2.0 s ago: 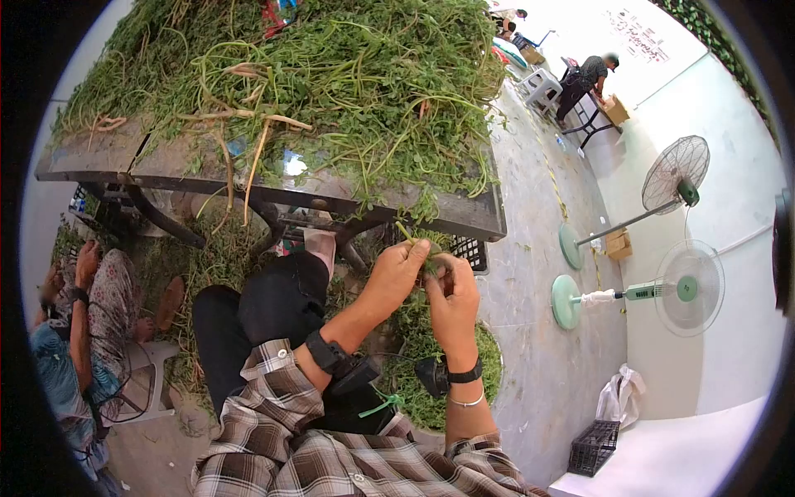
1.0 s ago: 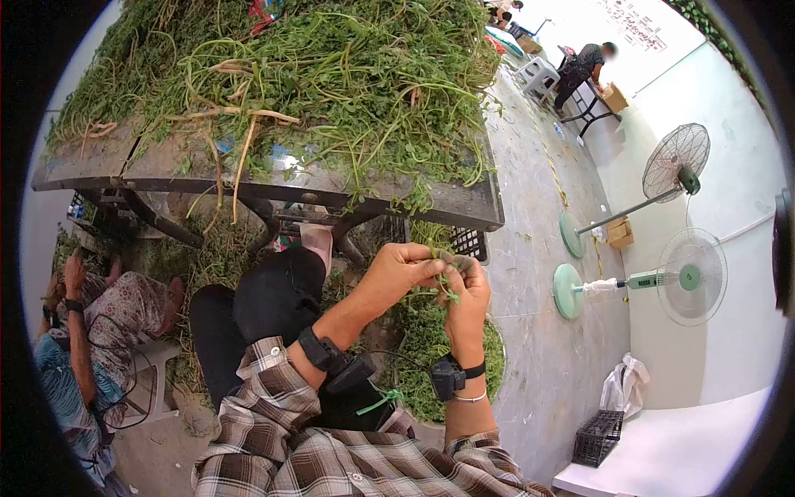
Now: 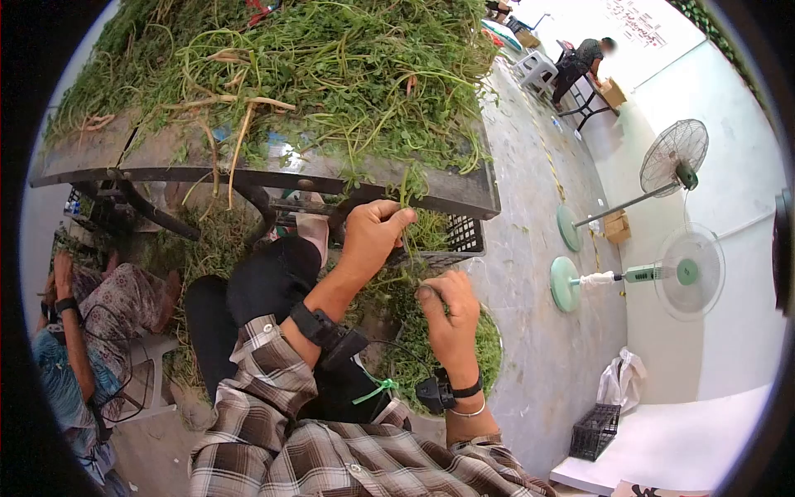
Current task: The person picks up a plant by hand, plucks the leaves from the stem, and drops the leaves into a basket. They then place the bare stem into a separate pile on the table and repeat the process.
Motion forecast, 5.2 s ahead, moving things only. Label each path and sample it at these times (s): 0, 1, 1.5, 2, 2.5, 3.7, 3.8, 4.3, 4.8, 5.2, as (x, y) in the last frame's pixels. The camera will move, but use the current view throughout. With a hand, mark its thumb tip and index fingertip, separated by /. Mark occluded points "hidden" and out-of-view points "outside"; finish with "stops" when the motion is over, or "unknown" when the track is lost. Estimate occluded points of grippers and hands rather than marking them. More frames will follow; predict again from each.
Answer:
thin green plant stem: (411, 255) (432, 260) (422, 250) (413, 251) (420, 260) (421, 252) (419, 253) (413, 240) (393, 220) (435, 257)
left hand: (412, 214)/(409, 224) (435, 240)/(437, 248) (411, 210)/(420, 219) (408, 215)/(417, 221) (414, 218)/(424, 228) (421, 222)/(429, 236) (418, 220)/(423, 234) (420, 225)/(423, 241) (395, 203)/(401, 216) (449, 245)/(453, 256)
right hand: (425, 289)/(427, 289) (447, 277)/(437, 285) (453, 282)/(442, 277) (421, 289)/(416, 301) (437, 329)/(429, 337) (419, 280)/(414, 264) (417, 279)/(407, 273) (410, 290)/(409, 283) (445, 312)/(440, 312) (496, 326)/(500, 319)

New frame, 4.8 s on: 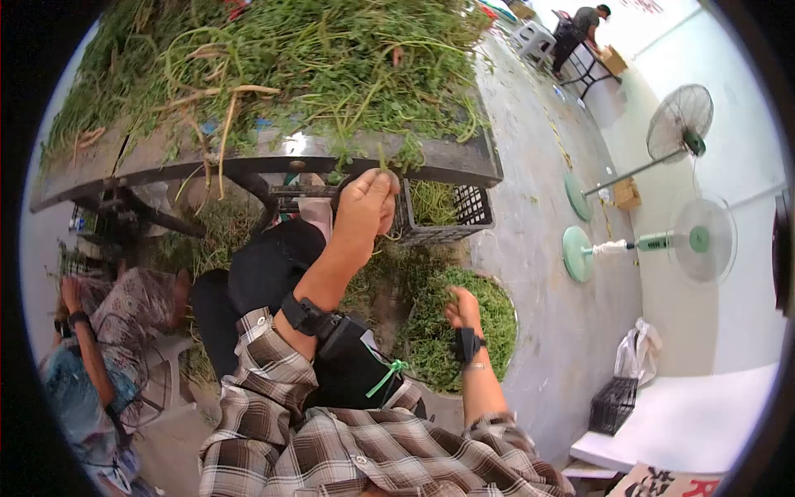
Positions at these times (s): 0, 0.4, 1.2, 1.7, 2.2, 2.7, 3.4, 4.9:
thin green plant stem: (386, 193) (433, 228) (444, 243) (468, 214) hidden hidden hidden hidden
left hand: (387, 175)/(395, 188) (446, 214)/(452, 226) (435, 238)/(438, 230) (411, 217)/(419, 215) (378, 204)/(363, 180) (389, 204)/(374, 181) (386, 203)/(382, 183) (395, 203)/(396, 189)
right hand: (454, 287)/(448, 287) (507, 298)/(511, 292) (437, 260)/(431, 266) (473, 210)/(468, 203) (407, 198)/(409, 179) (430, 157)/(422, 146) (370, 130)/(355, 107) outside

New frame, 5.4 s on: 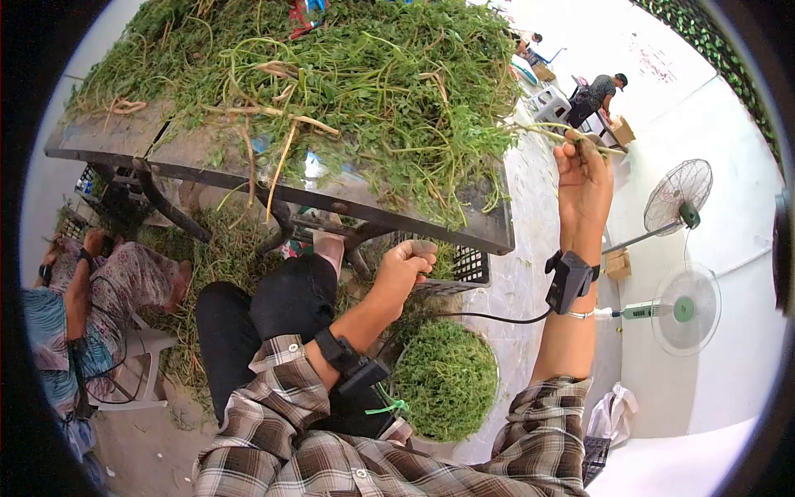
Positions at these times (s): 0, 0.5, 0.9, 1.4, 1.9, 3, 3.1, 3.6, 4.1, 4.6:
branched leafy plant: (515, 129) (488, 224) (469, 256) (455, 253) (448, 260) (446, 253) (451, 258) (440, 247) (434, 227) (424, 250)
left hand: (425, 260)/(434, 251) (416, 232)/(424, 234) (418, 232)/(422, 231) (445, 251)/(454, 246) (457, 271)/(459, 279) (454, 262)/(449, 283) (458, 266)/(453, 286) (448, 264)/(449, 280) (432, 228)/(436, 248) (421, 238)/(427, 253)
right hand: (586, 144)/(585, 137) (555, 218)/(551, 210) (519, 242)/(518, 232) (485, 245)/(482, 238) (450, 246)/(443, 248) (580, 222)/(570, 227) (550, 215)/(537, 224) (436, 238)/(440, 246) (444, 190)/(452, 203) (513, 195)/(510, 208)

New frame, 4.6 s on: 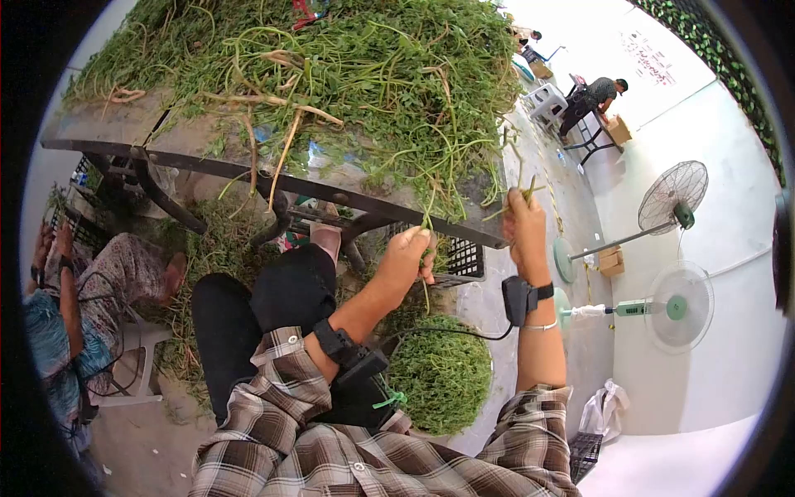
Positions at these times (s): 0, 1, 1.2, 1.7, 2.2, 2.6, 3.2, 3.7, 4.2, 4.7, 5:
branched leafy plant: (426, 242) (422, 249) (430, 257) (424, 267) (414, 214) (438, 284) hidden hidden hidden hidden hidden
small leafy sprig: hidden hidden hidden hidden hidden hidden hidden (570, 126) (442, 248) (448, 280) (451, 279)
left hand: (424, 230)/(429, 245) (421, 226)/(426, 242) (432, 234)/(437, 251) (433, 234)/(434, 258) (416, 211)/(419, 234) (439, 293)/(420, 293) (431, 300)/(421, 292) (438, 291)/(423, 290) (435, 224)/(452, 251) (458, 279)/(452, 293) (458, 276)/(451, 294)
right hand: (514, 190)/(510, 202) (487, 276)/(483, 272) (455, 287)/(441, 289) (424, 320)/(425, 337) (434, 366)/(429, 378) (510, 278)/(513, 272) (432, 174)/(421, 145) (548, 103)/(529, 95) (466, 247)/(464, 231) (467, 279)/(468, 271) (487, 274)/(487, 280)

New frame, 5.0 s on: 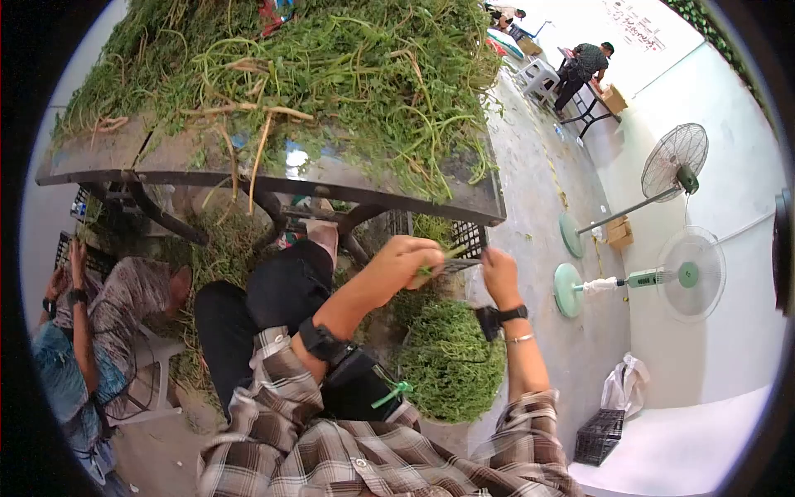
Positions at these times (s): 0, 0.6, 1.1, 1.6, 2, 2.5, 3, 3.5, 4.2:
leafy sprig with curved stem: hidden hidden (421, 164) (481, 129) (466, 173) (423, 211) (424, 236) (431, 243) (438, 226)
left hand: (444, 258)/(439, 277) (419, 287)/(412, 276) (421, 287)/(414, 276) (423, 286)/(415, 278) (423, 237)/(420, 240) (428, 242)/(418, 225) (411, 221)/(411, 219) (430, 250)/(419, 250) (429, 239)/(425, 252)
right hand: (484, 254)/(485, 261) (496, 249)/(490, 245) (433, 157)/(427, 154) (504, 89)/(493, 81) (479, 156)/(469, 152) (448, 213)/(439, 214) (455, 256)/(454, 249) (441, 258)/(445, 248) (440, 232)/(428, 231)

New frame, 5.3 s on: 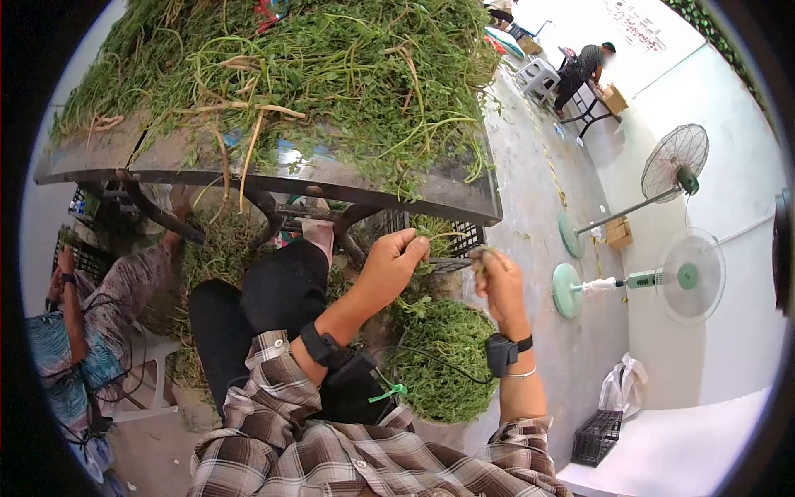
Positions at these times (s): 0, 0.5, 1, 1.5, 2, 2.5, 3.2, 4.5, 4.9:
leafy sprig with curved stem: (430, 236) (438, 240) (505, 262) hidden hidden hidden hidden hidden hidden
long leafy plant: hidden hidden hidden hidden hidden (436, 143) (482, 89) (425, 240) (420, 220)
left hand: (425, 239)/(419, 258) (430, 251)/(425, 264) (426, 263)/(409, 276) (412, 274)/(404, 272) (418, 282)/(413, 278) (412, 256)/(403, 254) (455, 268)/(464, 256) (409, 210)/(418, 199) (412, 213)/(421, 204)
right hand: (485, 255)/(473, 254) (444, 244)/(437, 252) (497, 262)/(492, 267) (495, 257)/(498, 255) (489, 157)/(479, 143) (503, 149)/(490, 129) (551, 113)/(531, 95) (486, 221)/(476, 233) (466, 203)/(456, 205)

